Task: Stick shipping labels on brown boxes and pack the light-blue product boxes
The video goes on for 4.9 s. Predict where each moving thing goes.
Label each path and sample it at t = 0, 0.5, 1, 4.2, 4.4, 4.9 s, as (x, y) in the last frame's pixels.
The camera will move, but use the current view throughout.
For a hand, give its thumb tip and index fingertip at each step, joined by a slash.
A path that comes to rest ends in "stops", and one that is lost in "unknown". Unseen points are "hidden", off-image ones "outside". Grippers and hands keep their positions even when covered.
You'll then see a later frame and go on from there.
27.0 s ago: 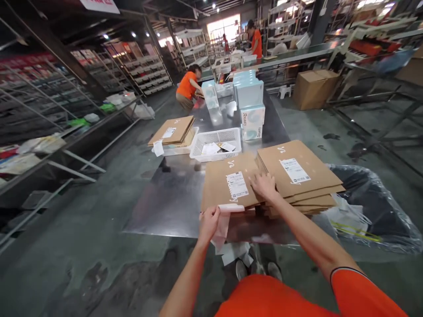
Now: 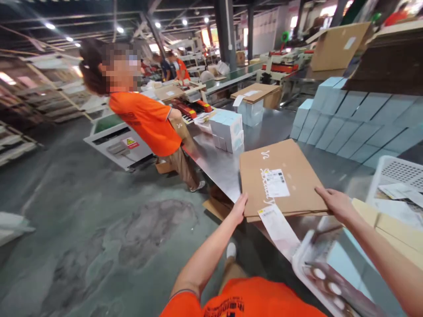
brown cardboard box with white handwriting and label: (280, 179) (262, 170) (261, 167) (278, 156) (270, 151) (244, 149)
flat brown cardboard boxes with label: (282, 185) (262, 175) (260, 171) (293, 177) stops
white paper slip: (279, 231) (249, 194) (266, 162) (381, 168) hidden hidden
left hand: (248, 193)/(251, 193) (243, 173)/(244, 171) (246, 171)/(244, 167) (251, 152)/(247, 153) (235, 145)/(230, 145) (215, 141)/(212, 144)

